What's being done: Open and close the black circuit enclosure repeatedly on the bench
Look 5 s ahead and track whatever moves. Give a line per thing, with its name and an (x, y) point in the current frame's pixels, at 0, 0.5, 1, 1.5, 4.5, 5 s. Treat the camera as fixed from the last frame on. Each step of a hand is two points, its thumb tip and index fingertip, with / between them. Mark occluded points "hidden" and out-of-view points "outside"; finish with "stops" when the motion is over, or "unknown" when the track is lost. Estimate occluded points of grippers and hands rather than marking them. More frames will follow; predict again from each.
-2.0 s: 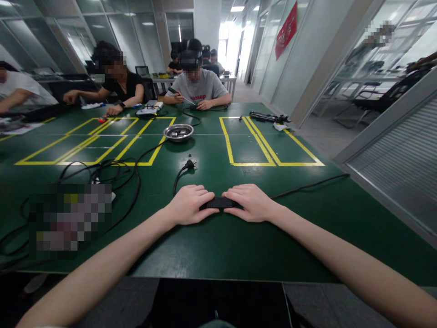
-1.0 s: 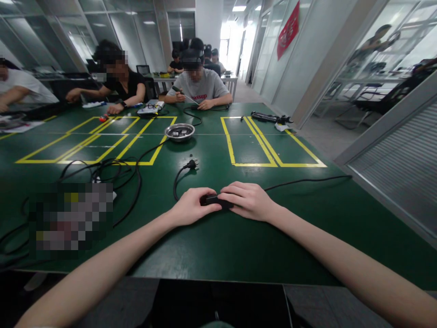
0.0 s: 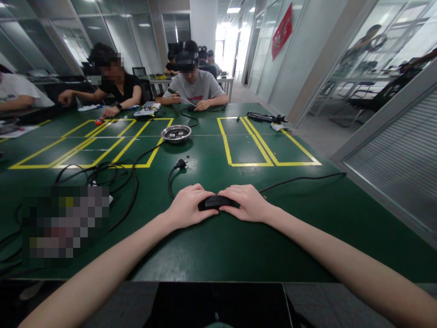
black enclosure lid: (218, 200) (220, 200) (219, 199) (214, 194) hidden (303, 154)
black enclosure base: (218, 205) (220, 205) (219, 205) (214, 201) (203, 203) (203, 203)
circuit board with black power cord: (218, 202) (220, 202) (219, 202) (215, 198) hidden (296, 160)
left hand: (217, 211)/(215, 199) (218, 210)/(216, 199) (218, 210)/(214, 200) (214, 199)/(215, 188) (211, 205)/(217, 196) (211, 205)/(218, 196)
right hand: (219, 208)/(217, 199) (219, 209)/(218, 201) (219, 206)/(218, 198) (221, 203)/(212, 189) unknown

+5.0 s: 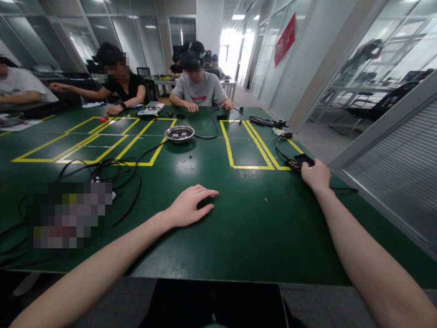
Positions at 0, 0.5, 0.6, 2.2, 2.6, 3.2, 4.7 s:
black enclosure lid: (303, 159) (306, 161) (306, 162) hidden (294, 166) (275, 167) (215, 187)
circuit board with black power cord: (296, 165) (298, 166) (299, 165) hidden (301, 163) (283, 166) (216, 199)
left hand: (212, 206)/(219, 196) (212, 206)/(220, 194) (212, 207)/(220, 194) (213, 207)/(219, 201) (213, 208)/(218, 203) (213, 207)/(218, 204) (211, 197)/(208, 197)

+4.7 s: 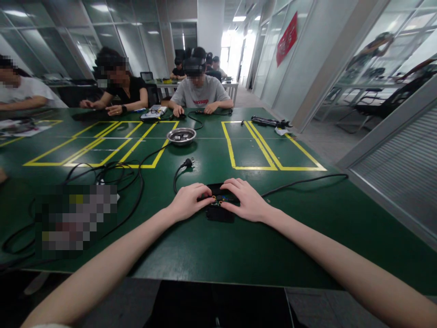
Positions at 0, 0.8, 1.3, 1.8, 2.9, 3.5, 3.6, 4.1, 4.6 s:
left hand: (213, 199)/(210, 199) (208, 198)/(207, 200) (208, 196)/(208, 198) (208, 196)/(208, 198) (201, 184)/(196, 195) (204, 190)/(190, 201) (204, 190)/(191, 201) (206, 191)/(196, 202) (207, 193)/(198, 203)
right hand: (221, 202)/(221, 193) (226, 203)/(225, 202) (225, 215)/(225, 196) (228, 211)/(224, 197) (239, 196)/(236, 197) (233, 202)/(234, 204) (234, 199)/(236, 202) (231, 193)/(241, 204) (231, 193)/(233, 196)

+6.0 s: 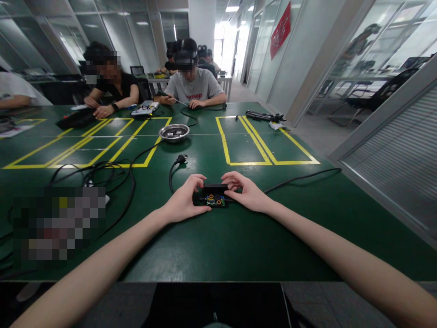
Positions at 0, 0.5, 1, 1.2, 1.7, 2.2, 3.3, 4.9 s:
black enclosure lid: (215, 189) (215, 192) (217, 195) (217, 197) (218, 197) (216, 195) stops
left hand: (209, 209)/(207, 187) (208, 209)/(212, 184) (209, 208)/(211, 194) (209, 208)/(211, 195) (210, 207)/(208, 198) (210, 205)/(208, 196) (216, 202)/(209, 201) (215, 205)/(207, 205)
right hand: (225, 192)/(221, 182) (226, 193)/(222, 190) (231, 196)/(223, 195) (231, 201)/(222, 198) (226, 209)/(215, 197) (223, 204)/(217, 195) (220, 205)/(210, 194) (216, 207)/(202, 197)

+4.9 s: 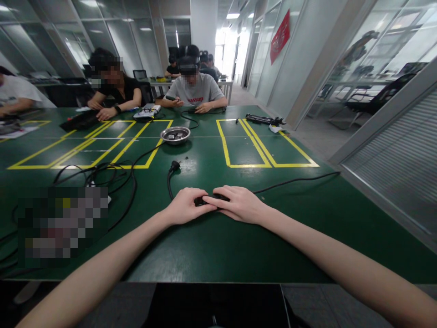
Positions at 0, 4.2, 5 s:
black enclosure lid: (213, 198) (287, 163) (208, 206)
black enclosure base: (213, 204) (197, 199) (216, 213)
circuit board with black power cord: (213, 200) (288, 163) (222, 208)
left hand: (216, 206)/(208, 206) (208, 202)/(211, 194) (216, 225)/(213, 204)
right hand: (216, 209)/(202, 198) (281, 164)/(287, 162) (221, 217)/(212, 205)

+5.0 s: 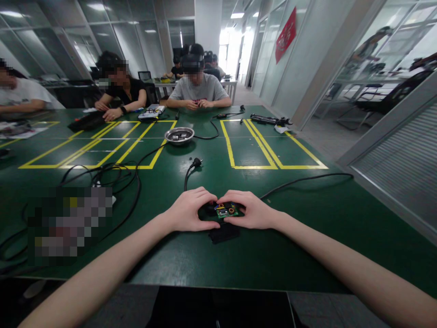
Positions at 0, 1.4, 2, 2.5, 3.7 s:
black enclosure lid: (213, 209) (220, 185) stops
circuit board with black power cord: (226, 210) (221, 200) (221, 199) (220, 198) (219, 194)
left hand: (221, 228)/(217, 206) (214, 203)/(213, 201) (210, 200)/(212, 195) (211, 199)/(212, 195) (210, 195)/(211, 191)
right hand: (225, 219)/(216, 206) (221, 213)/(218, 199) (220, 207)/(217, 195) (221, 207)/(214, 190) (223, 206)/(214, 187)

